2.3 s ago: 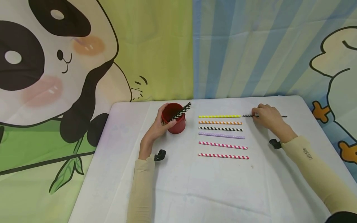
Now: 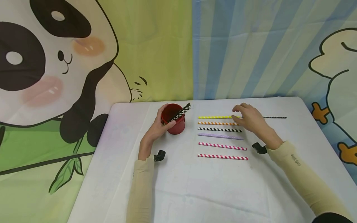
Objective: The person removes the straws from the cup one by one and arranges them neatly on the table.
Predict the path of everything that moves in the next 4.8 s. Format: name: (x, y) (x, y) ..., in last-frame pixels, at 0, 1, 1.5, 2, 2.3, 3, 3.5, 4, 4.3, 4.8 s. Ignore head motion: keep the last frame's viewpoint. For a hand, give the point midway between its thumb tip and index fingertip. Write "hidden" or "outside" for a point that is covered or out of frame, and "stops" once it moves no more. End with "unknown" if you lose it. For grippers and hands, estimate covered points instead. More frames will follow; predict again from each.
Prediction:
black and white striped straw: (179, 116) (179, 116) (179, 116) (179, 116) (179, 115) (182, 114) (188, 109) (197, 106) (202, 105) (220, 105)
right hand: (233, 115) (200, 118) (185, 115) (183, 114) (182, 114) (187, 110) (197, 104) (208, 100) (214, 99) (220, 98)

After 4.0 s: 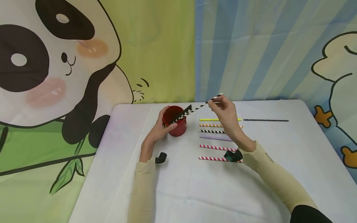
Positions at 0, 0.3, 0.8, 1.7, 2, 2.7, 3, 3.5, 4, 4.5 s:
black and white striped straw: (198, 108) (203, 107) (222, 107) (235, 113) (240, 114) (249, 116) (254, 118) (260, 121) (266, 125) (268, 127)
right hand: (209, 103) (215, 102) (221, 101) (225, 110) (227, 113) (238, 116) (242, 118) (247, 123) (253, 125) (256, 127)

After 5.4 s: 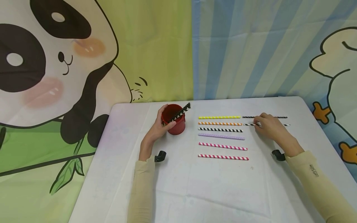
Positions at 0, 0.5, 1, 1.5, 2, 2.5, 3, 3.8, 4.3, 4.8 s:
right hand: (255, 126) (255, 125) (253, 125) (248, 123) (231, 122) (214, 124) (194, 119) (182, 115) (182, 113) (185, 110)

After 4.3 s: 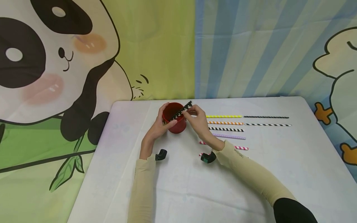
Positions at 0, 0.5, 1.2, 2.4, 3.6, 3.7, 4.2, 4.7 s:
black and white striped straw: (181, 113) (182, 113) (192, 110) (224, 109) (245, 118) (247, 119) (255, 122) (264, 127)
right hand: (184, 112) (187, 109) (198, 107) (224, 102) (231, 118) (233, 119) (242, 122) (251, 128)

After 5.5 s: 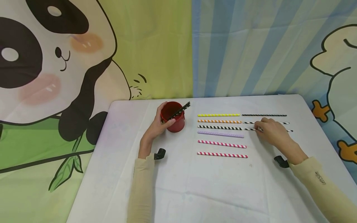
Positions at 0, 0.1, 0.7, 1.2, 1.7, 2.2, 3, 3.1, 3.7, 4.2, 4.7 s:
right hand: (256, 130) (256, 130) (256, 131) (256, 130) (253, 128) (243, 128) (218, 123) (215, 122) (193, 117) (184, 113) (181, 112)

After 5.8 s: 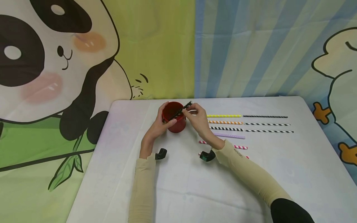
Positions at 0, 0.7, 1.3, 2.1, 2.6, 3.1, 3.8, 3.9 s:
black straw with white spots: (181, 112) (182, 110) (187, 108) (196, 104) (212, 97) (214, 99) (224, 112) (224, 114)
right hand: (184, 111) (187, 107) (193, 103) (205, 99) (215, 94) (212, 100) (213, 113) (213, 114)

